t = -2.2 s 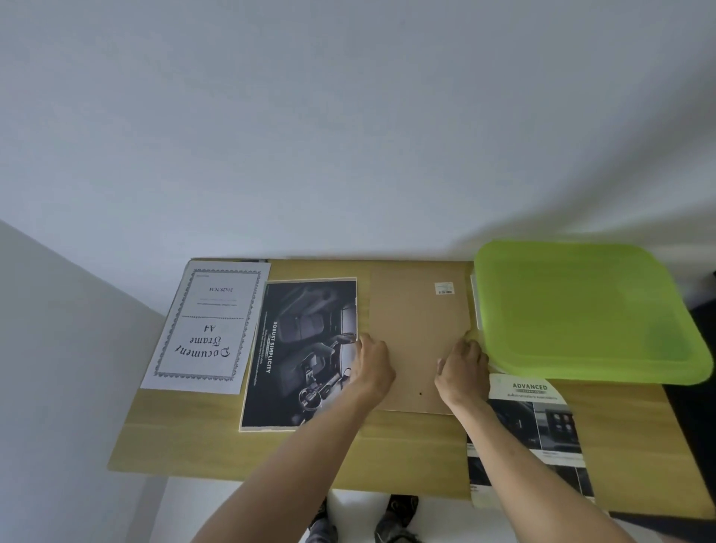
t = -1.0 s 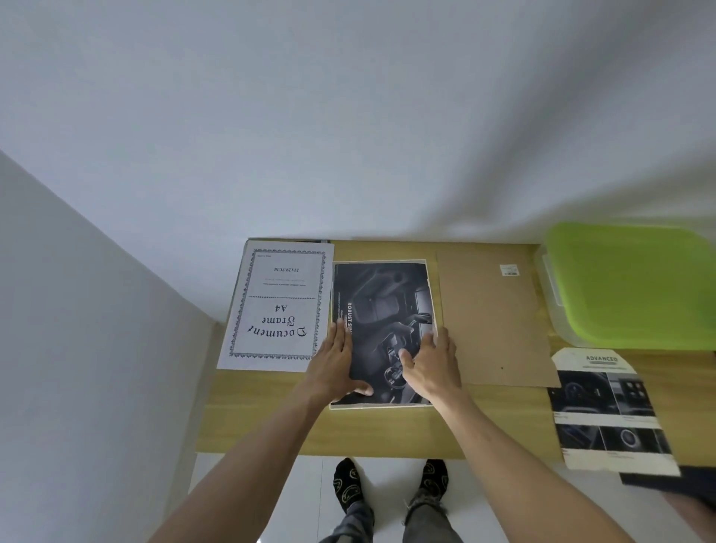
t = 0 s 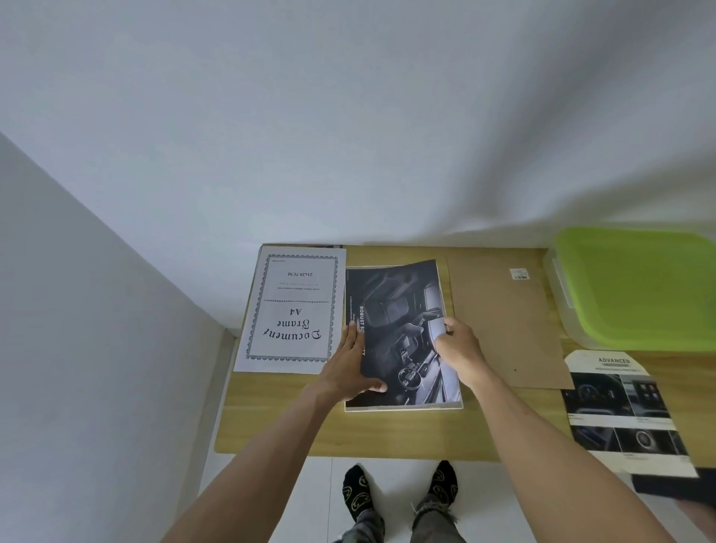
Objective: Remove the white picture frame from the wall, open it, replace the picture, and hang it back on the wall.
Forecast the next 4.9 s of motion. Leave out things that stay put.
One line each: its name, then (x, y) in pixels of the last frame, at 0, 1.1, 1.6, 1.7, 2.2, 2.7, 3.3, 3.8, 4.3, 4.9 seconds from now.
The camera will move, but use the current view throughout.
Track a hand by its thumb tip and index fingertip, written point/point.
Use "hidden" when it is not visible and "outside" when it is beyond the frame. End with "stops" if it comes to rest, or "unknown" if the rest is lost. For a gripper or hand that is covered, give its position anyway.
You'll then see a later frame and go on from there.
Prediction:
black car interior print: (401, 335) (460, 375) (618, 420) (639, 422) (662, 414) (659, 409) (626, 392) stops
left hand: (388, 386)/(356, 324) (406, 360)/(411, 338) (535, 389)/(534, 378) (556, 387)/(554, 378) (598, 392)/(587, 352) (613, 415)/(603, 381) (571, 382)/(553, 352) (374, 340)/(360, 316) (296, 368)/(287, 333) (281, 345)/(279, 336)
right hand: (447, 344)/(432, 323) (535, 350)/(532, 335) (701, 442)/(689, 410) outside/(714, 412) outside (694, 428)/(695, 396) (627, 404)/(621, 373) (436, 346)/(435, 316) (324, 364)/(320, 333) (318, 338)/(315, 330)

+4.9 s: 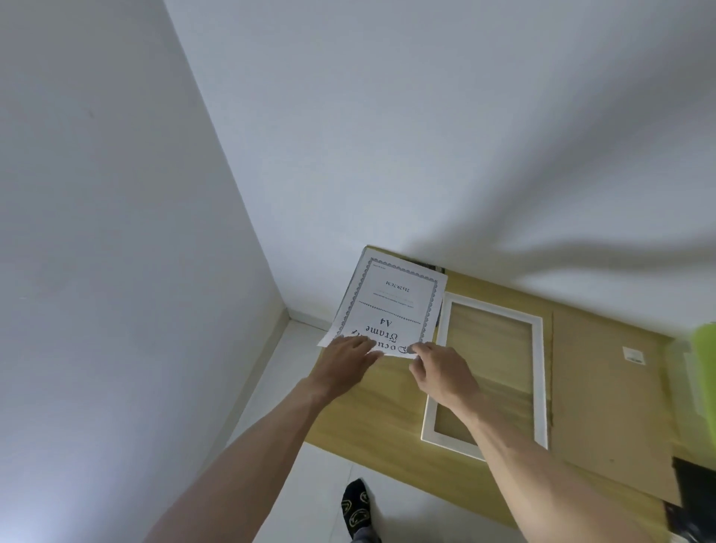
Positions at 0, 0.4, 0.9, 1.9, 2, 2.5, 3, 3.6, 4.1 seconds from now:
"Document Frame A4" sheet: (388, 305) (414, 276) (502, 285) (507, 383) (509, 383) (514, 378) (519, 374) (530, 370) (545, 396)
left hand: (379, 353)/(374, 342) (379, 265)/(374, 264) (436, 268)/(431, 253) (439, 364)/(444, 334) (444, 365)/(443, 333) (450, 360)/(441, 350) (468, 360)/(461, 318) (477, 342)/(469, 307) (526, 370)/(517, 337)
right hand: (416, 357)/(411, 347) (461, 274)/(463, 267) (575, 259)/(573, 252) (540, 405)/(547, 385) (539, 404)/(547, 386) (538, 387)/(535, 369) (518, 373)/(521, 343) (516, 369)/(522, 338) (578, 394)/(594, 374)

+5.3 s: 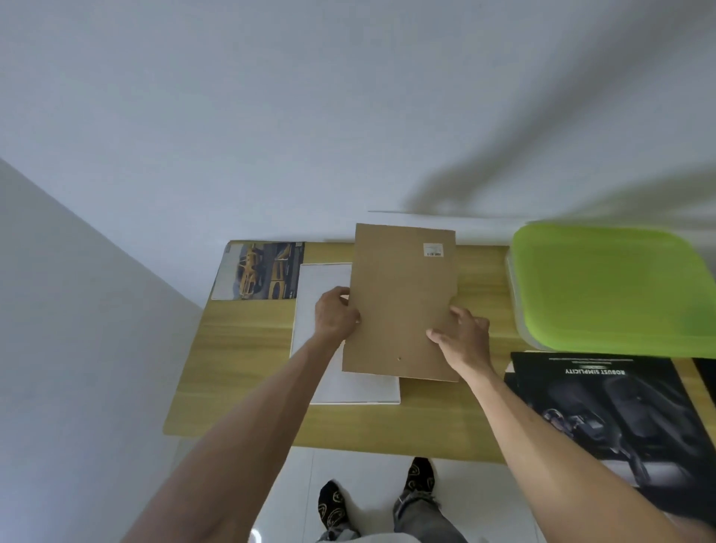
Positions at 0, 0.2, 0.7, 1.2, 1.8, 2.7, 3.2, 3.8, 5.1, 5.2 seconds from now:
large white picture frame: (336, 336) (336, 336) (336, 336) (336, 336) (336, 336) (344, 339) (344, 311) (362, 257) outside outside
"Document Frame A4" sheet: (328, 333) (328, 333) hidden hidden hidden hidden hidden hidden outside outside
large brown backing board: (402, 301) (361, 314) (343, 325) (346, 337) (347, 338) (346, 339) (347, 310) hidden hidden hidden
left hand: (352, 318)/(354, 295) (311, 343)/(317, 319) (291, 366)/(292, 326) (298, 359)/(295, 353) (301, 347)/(326, 290) (320, 330)/(307, 317) (297, 309)/(297, 283) (381, 265)/(382, 220) outside outside
right hand: (428, 331)/(451, 309) (390, 354)/(410, 320) (376, 362)/(389, 330) (373, 372)/(390, 348) (373, 377)/(380, 296) (378, 332)/(387, 329) (379, 303)/(393, 288) (400, 155)/(400, 177) outside outside

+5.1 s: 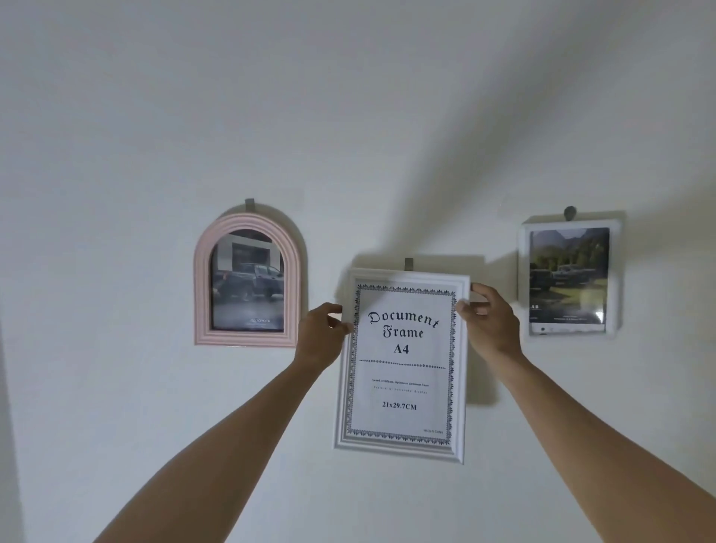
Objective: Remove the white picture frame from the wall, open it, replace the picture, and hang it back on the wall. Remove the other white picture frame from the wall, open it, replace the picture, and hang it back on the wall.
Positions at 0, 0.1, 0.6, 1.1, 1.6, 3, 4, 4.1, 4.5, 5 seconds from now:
large white picture frame: (403, 364) (403, 360) (399, 351) (401, 349) (406, 351) stops
"Document Frame A4" sheet: (403, 364) (403, 361) (400, 352) (402, 351) (406, 353) stops
small white picture frame: (568, 278) (568, 278) (568, 278) (568, 278) (568, 278) (574, 277) (353, 499) (331, 528) outside outside
truck landscape picture with specification sheet back: (568, 279) (568, 279) (568, 279) (568, 279) (568, 279) (577, 277) (351, 502) (329, 532) outside hidden
left hand: (347, 326)/(343, 311) (348, 326)/(345, 311) (346, 325)/(347, 316) (351, 322)/(343, 314) (355, 312)/(337, 300) (533, 283)/(523, 274) (306, 504)/(300, 495) (283, 531)/(279, 524) outside outside
right hand: (460, 301)/(466, 289) (458, 300)/(463, 287) (453, 299)/(453, 284) (457, 303)/(458, 294) (462, 305)/(469, 294) (614, 283)/(615, 275) (398, 508)/(405, 490) (378, 537)/(385, 517) outside outside

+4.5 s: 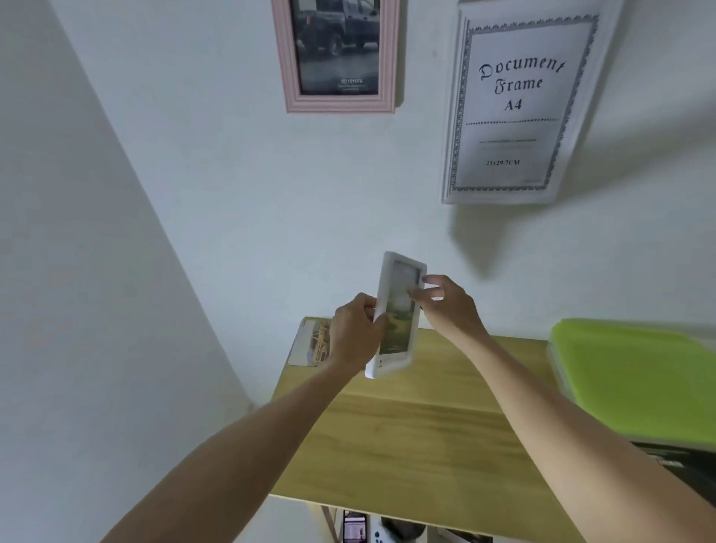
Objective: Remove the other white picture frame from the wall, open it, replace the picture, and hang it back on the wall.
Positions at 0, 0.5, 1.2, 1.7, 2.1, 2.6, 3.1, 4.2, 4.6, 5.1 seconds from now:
small white picture frame: (397, 315) (413, 347) (414, 389) (405, 407) (392, 409) stops
small brown backing board with stand: hidden (414, 344) (414, 389) (405, 406) (393, 400) (393, 405) (424, 383) (501, 395) stops
truck landscape picture with specification sheet back: (399, 312) hidden hidden hidden hidden hidden (396, 399) (396, 399) (396, 399) (389, 400)
left hand: (386, 313)/(380, 310) (403, 324)/(391, 301) (386, 358)/(378, 337) (376, 373)/(372, 355) (363, 370)/(361, 370) (370, 372)/(366, 372) (401, 356)/(395, 346) (471, 396)/(470, 382) (382, 397)/(371, 382) (369, 414)/(361, 405)
right hand: (411, 287)/(421, 281) (440, 312)/(437, 304) (440, 352)/(440, 337) (434, 369)/(435, 360) (417, 374)/(424, 379) (422, 377)/(426, 374) (448, 373)/(454, 362) (515, 401)/(522, 387) (432, 396)/(431, 394) (401, 414)/(419, 402)

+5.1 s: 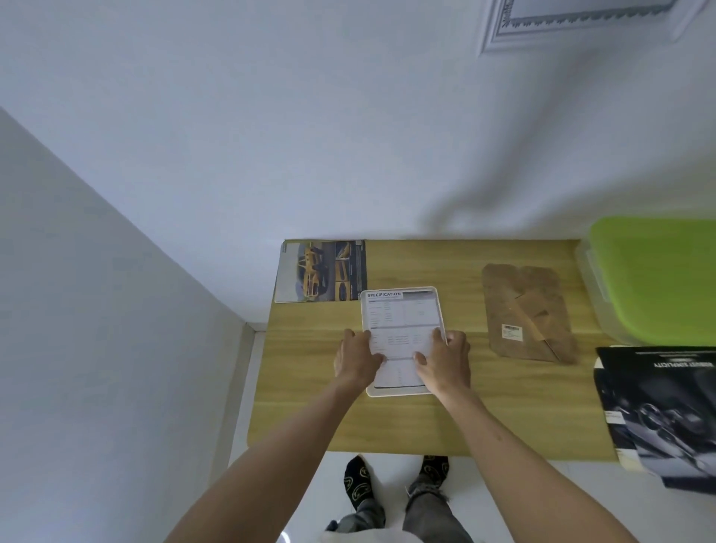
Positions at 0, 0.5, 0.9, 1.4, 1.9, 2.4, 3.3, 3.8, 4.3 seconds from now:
truck landscape picture with specification sheet back: (404, 339) (405, 333) (418, 328) (548, 378) (633, 408) (624, 403) (636, 373) stops
left hand: (381, 355)/(371, 344) (375, 343)/(372, 328) (385, 338)/(380, 324) (512, 385)/(512, 376) (615, 416)/(620, 406) (616, 408)/(610, 398) (359, 307)/(350, 296) (312, 293)/(299, 267) (294, 308)/(289, 302)
right hand: (418, 351)/(435, 333) (425, 343)/(439, 327) (453, 333)/(453, 319) (600, 392)/(593, 374) (705, 418)/(691, 401) (704, 410)/(703, 389) (410, 307)/(408, 288) (330, 296)/(333, 271) (320, 301)/(317, 277)

